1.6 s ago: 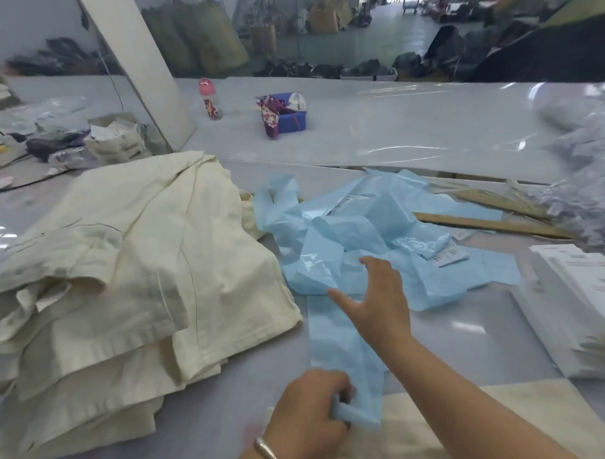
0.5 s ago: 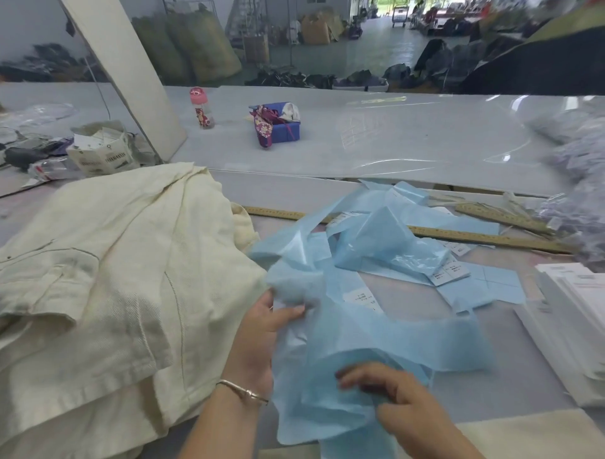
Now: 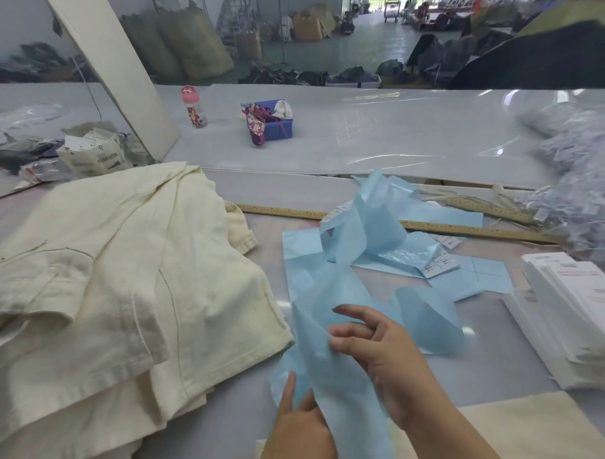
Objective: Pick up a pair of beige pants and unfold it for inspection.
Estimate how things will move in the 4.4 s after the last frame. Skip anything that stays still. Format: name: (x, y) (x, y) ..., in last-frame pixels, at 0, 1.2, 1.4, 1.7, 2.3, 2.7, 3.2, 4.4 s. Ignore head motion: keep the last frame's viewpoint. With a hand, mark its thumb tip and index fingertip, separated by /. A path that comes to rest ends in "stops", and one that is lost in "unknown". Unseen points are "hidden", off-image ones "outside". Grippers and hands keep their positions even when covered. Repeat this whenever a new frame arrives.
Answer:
light blue label backing strip: (340, 317) (358, 321) (352, 314) (348, 314) (365, 307) (371, 331) (380, 270) (388, 340)
left hand: (328, 408)/(335, 399) (307, 419)/(311, 417) (333, 399)/(325, 324) (289, 335)/(287, 303) (380, 356)/(376, 293) (397, 287)/(362, 225) (414, 293)/(357, 196) (407, 329)/(415, 333)
right hand: (327, 348)/(329, 313) (437, 290)/(447, 275) (390, 373)/(354, 324) (403, 352)/(403, 321) (426, 307)/(451, 344) (435, 331)/(434, 342) (439, 304)/(438, 301) (461, 285)/(443, 267)

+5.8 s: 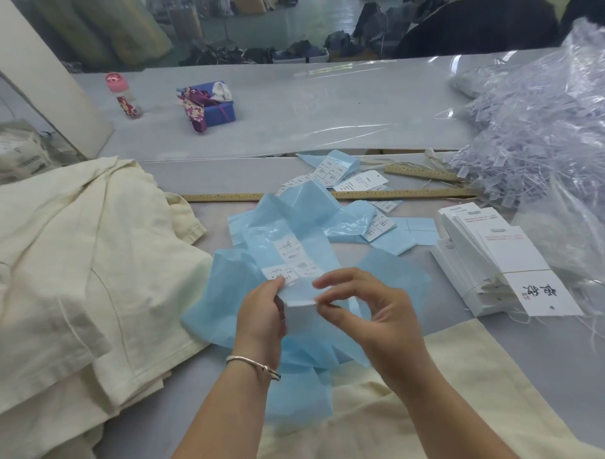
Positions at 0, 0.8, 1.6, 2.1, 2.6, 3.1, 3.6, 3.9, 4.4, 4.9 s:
small white printed sticker: (301, 299) (544, 337) outside (559, 199) (573, 211) (566, 201) (547, 205) (550, 207) (552, 204) (531, 200)
white hang tag with black characters: (526, 270) (526, 270) (526, 270) (533, 259) (530, 264) (531, 266) (529, 274) (537, 270) (565, 272) outside
left hand: (283, 278)/(295, 278) (573, 385)/(522, 361) (569, 277)/outside (558, 270)/(558, 206) (580, 293)/(559, 225) (565, 276)/(559, 214) (579, 330)/(542, 219) (575, 313)/(558, 212) (575, 313)/(556, 212) (562, 301)/(537, 209)
right hand: (317, 307)/(318, 300) outside/(558, 340) (600, 355)/(603, 316) (581, 291)/(576, 294) (570, 294)/(575, 286) (565, 288)/(569, 269) (581, 266)/(580, 272) (602, 288)/(604, 288) outside outside

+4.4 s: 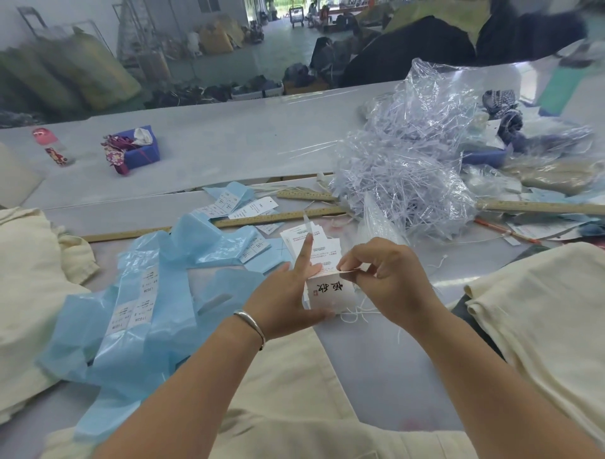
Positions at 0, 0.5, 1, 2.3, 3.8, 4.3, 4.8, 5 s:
small white printed sticker: (308, 223) (297, 221) (296, 281) outside outside outside outside outside
white hang tag with black characters: (329, 277) (415, 243) (403, 394) outside outside outside outside outside
left hand: (336, 310)/(311, 229) (334, 301)/(301, 228) (337, 349)/(296, 283) outside outside outside outside outside
right hand: (349, 272)/(344, 272) (433, 253)/(444, 249) (424, 387)/(402, 348) outside outside outside outside outside

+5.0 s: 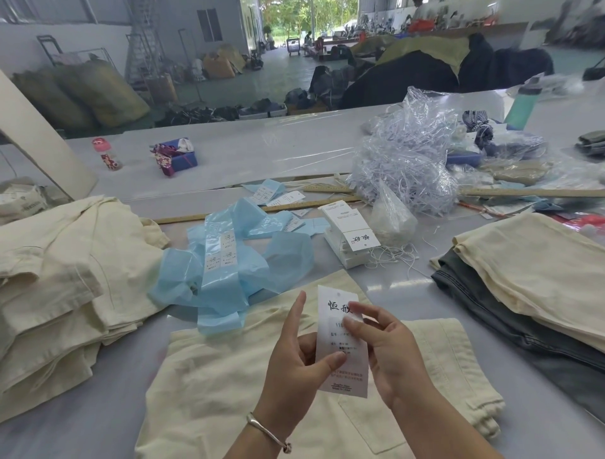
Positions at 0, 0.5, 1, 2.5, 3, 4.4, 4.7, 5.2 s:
small white printed sticker: (344, 337) (346, 328) (364, 317) (356, 329) hidden hidden hidden hidden
white hang tag with black characters: (342, 342) (346, 330) (363, 317) (355, 328) (354, 362) (479, 334) (481, 333) (483, 331)
thin white tag string: hidden hidden hidden hidden (341, 300) (520, 300) (512, 326) (500, 366)
left hand: (348, 355)/(309, 293) (348, 344)/(335, 313) (350, 291)/(358, 305) (348, 301)/(348, 282) (327, 302)/(340, 298) (411, 371)/(416, 364) (429, 391)/(424, 386) (407, 268)/(410, 234)
right hand: (342, 324)/(345, 305) (350, 302)/(351, 297) (371, 303)/(367, 292) (353, 281)/(357, 284) (341, 301)/(346, 308) (524, 272)/(529, 278) (562, 259)/(559, 265) (493, 346)/(498, 352)

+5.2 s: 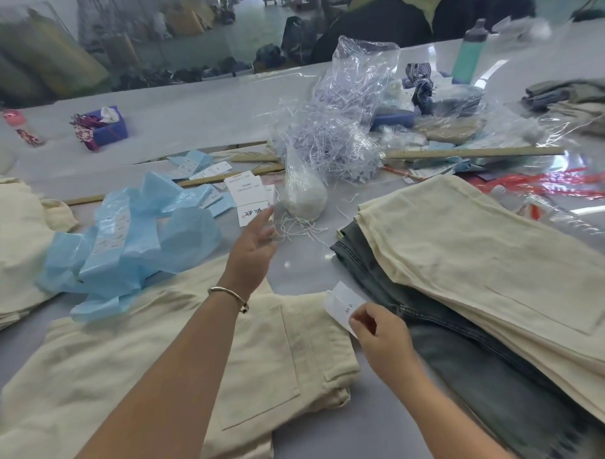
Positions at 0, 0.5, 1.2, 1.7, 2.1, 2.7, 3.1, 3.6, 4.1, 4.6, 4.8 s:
white hang tag with black characters: (345, 307) (365, 324) (367, 331) (353, 336) (359, 347) (368, 342) (372, 340) (359, 359) (364, 356) (362, 360) (363, 360)
thin white tag string: (343, 343) (341, 376) (331, 355) (319, 339) (322, 332) (323, 338) (332, 355) (340, 345) (343, 347) stops
left hand: (272, 245)/(275, 209) (354, 380)/(336, 369) (331, 356)/(332, 359) (315, 327)/(316, 334) (312, 316)/(311, 317) (321, 332)/(323, 330) (325, 342)/(327, 344) (340, 345)/(341, 348) (338, 348)/(340, 351) stops
right hand: (354, 321)/(353, 327) (350, 371)/(353, 372) (335, 356)/(333, 357) (355, 328)/(358, 303) (345, 350)/(343, 319) (356, 365)/(347, 353) (337, 365)/(339, 364) (344, 344)/(342, 336) (347, 351)/(344, 342) (345, 348)/(349, 337) (348, 351)/(350, 338)

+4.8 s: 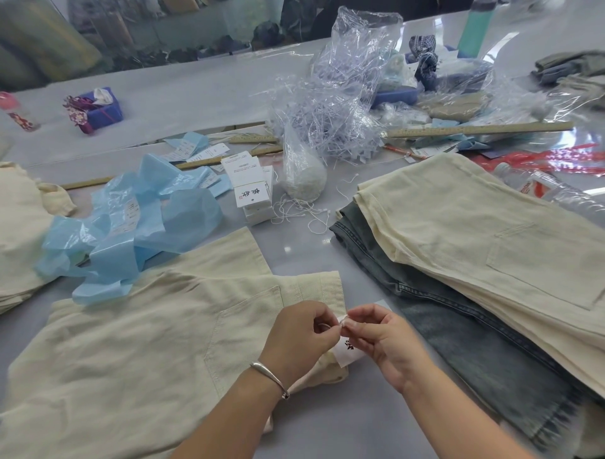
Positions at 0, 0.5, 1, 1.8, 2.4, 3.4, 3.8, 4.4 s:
white hang tag with black characters: (359, 336) (358, 337) (357, 338) (370, 318) (339, 320) outside outside outside
beige pants: (172, 347) (172, 347) (172, 347) (172, 347) (163, 390) outside hidden (588, 270)
left hand: (337, 325)/(339, 329) (339, 325)/(339, 328) (342, 323)/(334, 322) (89, 360)/(84, 350) (66, 412)/(59, 416) unknown
right hand: (345, 327)/(348, 315) (341, 327)/(348, 316) (344, 324)/(348, 307) (186, 320)/(196, 259) (183, 321)/(200, 309) outside unknown

